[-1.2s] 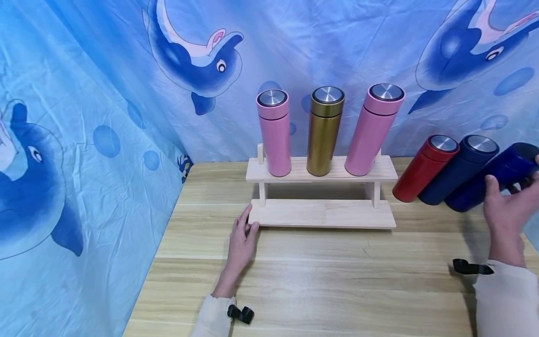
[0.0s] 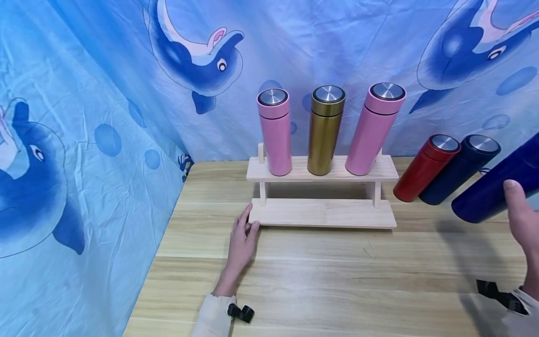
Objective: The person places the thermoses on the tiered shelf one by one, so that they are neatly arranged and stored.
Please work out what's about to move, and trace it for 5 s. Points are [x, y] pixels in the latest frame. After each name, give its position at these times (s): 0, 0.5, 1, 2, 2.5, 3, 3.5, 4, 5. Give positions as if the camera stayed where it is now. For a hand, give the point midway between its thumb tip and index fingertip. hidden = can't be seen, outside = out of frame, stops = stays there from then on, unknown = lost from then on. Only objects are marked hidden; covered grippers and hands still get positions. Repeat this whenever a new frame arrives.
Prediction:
glossy blue thermos with black top: [504, 182] [483, 182] [431, 186] [358, 177] [331, 175] [306, 177] [287, 177] [279, 176] [272, 185]
right hand: outside [515, 171] [449, 179] [364, 168] [335, 167] [305, 168] [283, 168] [274, 165] [266, 177]

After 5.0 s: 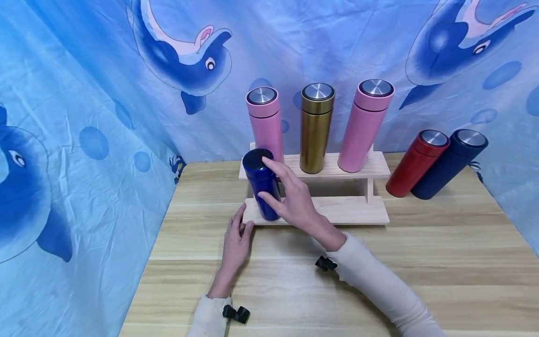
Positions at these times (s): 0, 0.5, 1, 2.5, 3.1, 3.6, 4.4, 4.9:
right hand: [257, 177] [259, 177] [262, 177] [284, 179] [316, 178] [358, 173] [427, 160] [465, 150]

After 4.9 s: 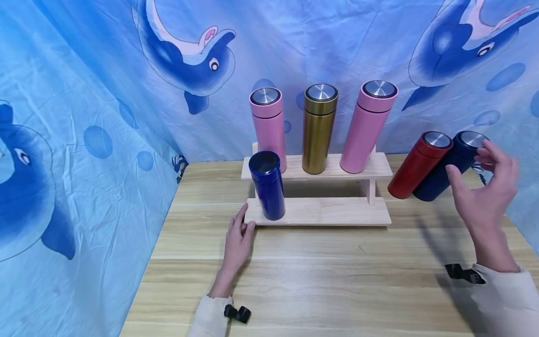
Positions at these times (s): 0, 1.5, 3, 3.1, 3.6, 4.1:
matte navy thermos with silver top: [451, 167] [452, 167] [456, 175] [454, 175] [428, 177] [393, 183]
right hand: [469, 151] [460, 154] [467, 167] [464, 167] [440, 169] [403, 177]

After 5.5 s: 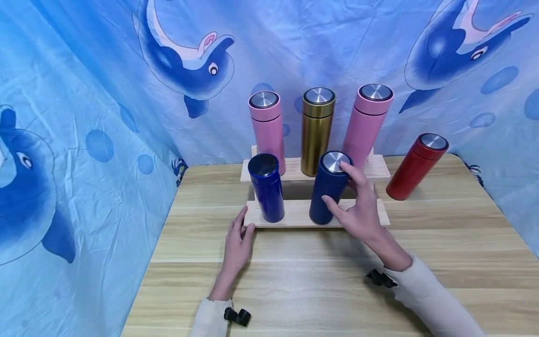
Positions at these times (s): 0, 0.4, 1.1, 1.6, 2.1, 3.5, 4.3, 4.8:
right hand: [330, 182] [324, 182] [321, 182] [321, 181] [336, 179] [422, 152] [431, 147] [424, 151]

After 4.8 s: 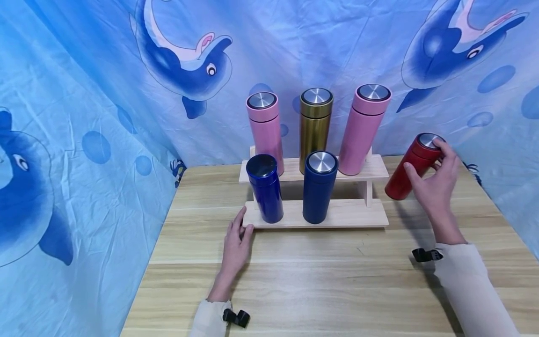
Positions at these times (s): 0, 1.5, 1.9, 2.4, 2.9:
red thermos: [414, 168] [423, 170] [422, 172] [405, 180] [380, 186]
right hand: [422, 150] [434, 155] [435, 159] [416, 165] [389, 174]

